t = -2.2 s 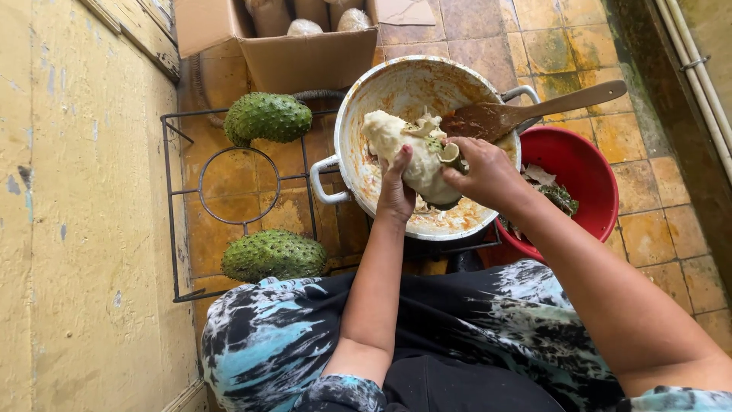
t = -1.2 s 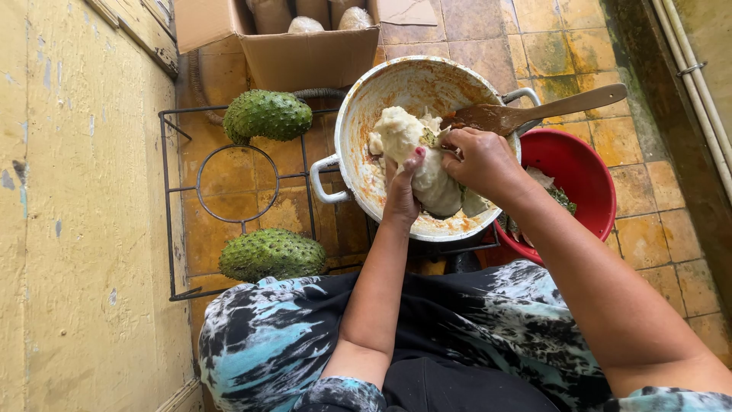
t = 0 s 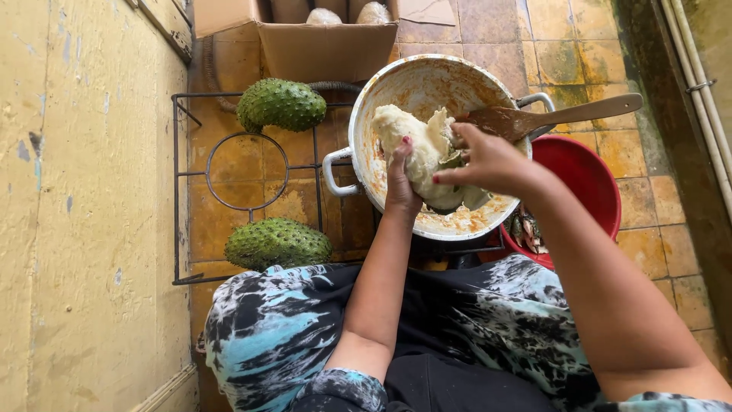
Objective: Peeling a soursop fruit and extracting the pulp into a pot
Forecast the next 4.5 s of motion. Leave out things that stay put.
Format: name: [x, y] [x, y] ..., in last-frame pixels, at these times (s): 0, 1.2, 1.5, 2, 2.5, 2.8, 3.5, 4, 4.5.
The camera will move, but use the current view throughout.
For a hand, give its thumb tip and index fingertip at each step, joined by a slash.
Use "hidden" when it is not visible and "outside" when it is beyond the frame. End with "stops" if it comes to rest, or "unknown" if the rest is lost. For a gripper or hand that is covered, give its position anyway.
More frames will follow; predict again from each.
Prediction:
curled strip of soursop peel: [455, 154] [438, 153] [436, 149] [438, 145] [477, 142] [462, 149] [475, 145] [467, 154] [481, 156]
left hand: [409, 141]/[419, 132] [389, 134]/[398, 130] [389, 134]/[401, 129] [391, 136]/[405, 129] [385, 136]/[398, 129] [386, 137]/[393, 132] [385, 136]/[396, 129] stops
right hand: [435, 173]/[455, 128] [444, 170]/[445, 141] [442, 163]/[446, 148] [447, 157]/[452, 150] [467, 146]/[465, 128] [450, 169]/[457, 147] [462, 156]/[464, 146] [452, 168]/[459, 158] [466, 166]/[467, 158]

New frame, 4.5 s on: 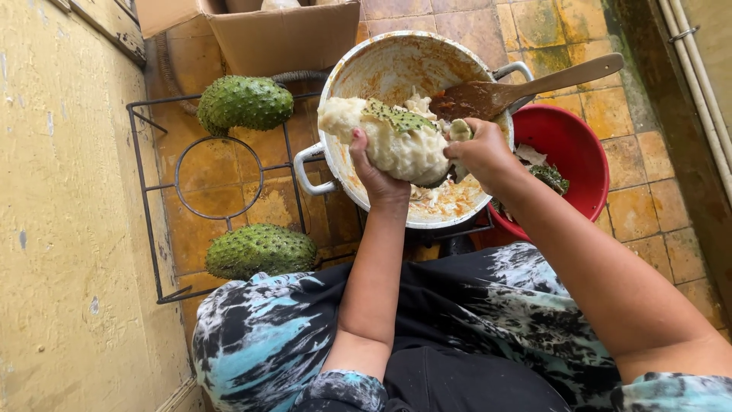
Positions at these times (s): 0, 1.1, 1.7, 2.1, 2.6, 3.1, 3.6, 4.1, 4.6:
peeled white soursop: [391, 138] [384, 132] [383, 131] [406, 136] [399, 137] [422, 146] [421, 144] [409, 144] [408, 145]
curled strip of soursop peel: [460, 137] [454, 145] [469, 133] [496, 142] [560, 177] hidden hidden hidden hidden
spiky green soursop peel patch: [398, 118] [392, 113] [370, 108] [400, 109] [395, 112] [431, 125] [441, 121] [423, 129] [418, 124]
left hand: [356, 131]/[366, 114] [346, 129]/[354, 119] [335, 125]/[349, 103] [354, 122]/[371, 101] [355, 127]/[383, 117] [401, 131]/[425, 124] [409, 131]/[422, 118] [388, 126]/[403, 117] [382, 127]/[399, 120]
right hand: [445, 151]/[445, 141] [436, 163]/[435, 134] [449, 156]/[458, 133] [497, 171]/[488, 143] [597, 173]/[606, 135] [447, 149]/[443, 127] [453, 140]/[450, 122] [455, 161]/[448, 134] [439, 146]/[443, 138]

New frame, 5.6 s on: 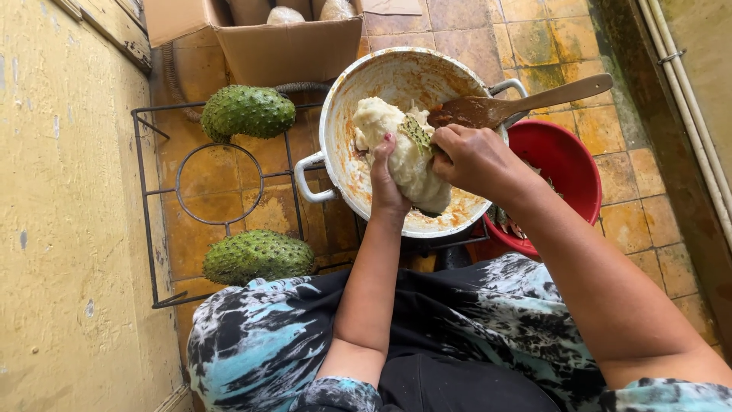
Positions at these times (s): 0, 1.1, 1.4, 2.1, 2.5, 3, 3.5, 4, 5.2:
peeled white soursop: [406, 154] [416, 156] [419, 160] [403, 155] [411, 157] [426, 155] [420, 141] [410, 137] [411, 135]
spiky green soursop peel patch: [417, 134] [447, 135] [449, 142] [470, 119] [543, 109] [556, 189] stops
large dark green soursop peel: hidden hidden hidden [437, 149] [438, 147] [452, 144] stops
left hand: [390, 139]/[406, 136] [410, 140]/[408, 122] [416, 145]/[405, 125] [365, 137]/[382, 118] [372, 140]/[392, 125] [393, 144]/[411, 133] [414, 145]/[424, 139] [419, 150]/[419, 142] [429, 157]/[408, 133]
right hand: [438, 159]/[441, 149] [447, 153]/[445, 142] [442, 154]/[439, 145] [462, 127]/[461, 128] [537, 118]/[540, 107] [534, 148]/[541, 123] [453, 154]/[455, 133] [450, 150]/[455, 143] [449, 144]/[449, 140]

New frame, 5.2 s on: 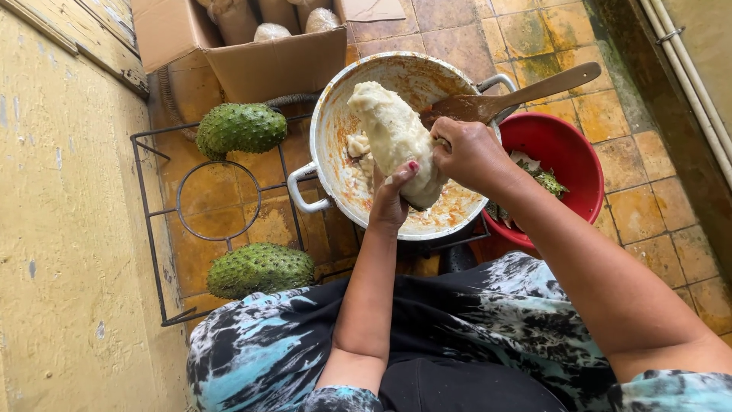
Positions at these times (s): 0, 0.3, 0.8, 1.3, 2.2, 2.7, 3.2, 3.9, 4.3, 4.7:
peeled white soursop: [398, 142] [398, 143] [391, 140] [395, 142] [389, 139] [381, 138] [387, 142] [376, 141] [378, 141] [387, 146]
large dark green soursop peel: [440, 143] [441, 142] [437, 140] [438, 140] [442, 139] [441, 133] [437, 142] [432, 138] [444, 140] [455, 127]
left hand: [416, 162]/[395, 140] [417, 162]/[394, 141] [407, 154]/[381, 134] [409, 160]/[385, 140] [404, 164]/[382, 143] [396, 160]/[379, 142] [402, 158]/[380, 139] [373, 155]/[382, 150] [370, 157]/[379, 137] [355, 150]/[371, 129]
right hand: [436, 148]/[436, 143] [433, 143]/[438, 145] [440, 150]/[443, 149] [437, 147]/[443, 152] [437, 153]/[431, 146] [430, 149]/[428, 139] [436, 147]/[435, 149] [423, 161]/[425, 156] [431, 144]/[432, 148] [432, 143]/[438, 143]

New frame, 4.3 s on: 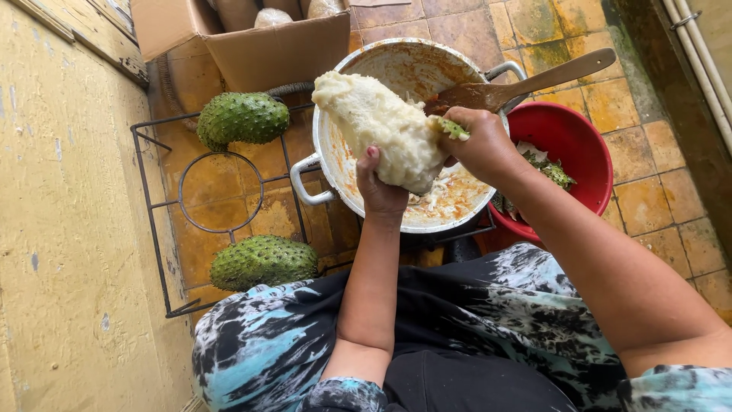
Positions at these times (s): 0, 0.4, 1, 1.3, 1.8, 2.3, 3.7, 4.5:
peeled white soursop: [382, 129] [391, 135] [385, 131] [397, 119] [389, 134] [386, 133] [415, 140] [384, 139]
large dark green soursop peel: [450, 128] [461, 115] [455, 117] [479, 96] [436, 154] [444, 143] [489, 119] [580, 128]
left hand: [374, 146]/[383, 126] [358, 138]/[374, 118] [352, 145]/[375, 119] [367, 133]/[389, 108] [391, 132]/[395, 129] [392, 137]/[387, 135] [399, 149]/[404, 139] [366, 148]/[374, 130]
right hand: [437, 133]/[438, 137] [437, 132]/[443, 131] [433, 146]/[428, 141] [456, 126]/[458, 122] [461, 133]/[435, 113] [452, 132]/[441, 121] [476, 149]/[467, 134] [600, 146]/[590, 123]

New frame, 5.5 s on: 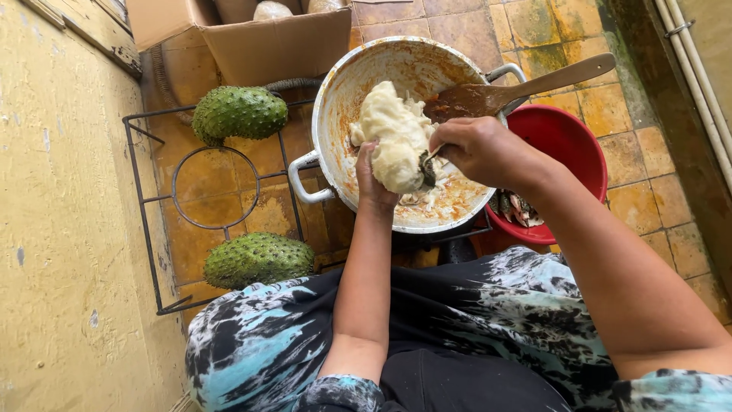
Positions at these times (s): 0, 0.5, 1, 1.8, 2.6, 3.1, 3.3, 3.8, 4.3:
peeled white soursop: [393, 137] [382, 131] [379, 131] [383, 133] [390, 138] [378, 134] [386, 133] [403, 129] [427, 134]
small dark soursop stem-end peel: [427, 171] [431, 149] [431, 149] [427, 155] [448, 140] [575, 165] [605, 161] hidden hidden
left hand: [377, 138]/[396, 127] [362, 139]/[374, 126] [365, 130]/[376, 118] [371, 138]/[380, 124] [365, 137]/[378, 123] [362, 143]/[371, 130] [370, 143]/[381, 131] [387, 143]/[390, 128] [409, 141]/[417, 129]
right hand: [439, 150]/[431, 154] [408, 179]/[413, 145] [423, 178]/[421, 151] [422, 176]/[421, 151] [438, 160]/[439, 148] [584, 166]/[585, 153] [609, 158]/[626, 165] [526, 124]/[520, 113] [431, 154]/[436, 117]

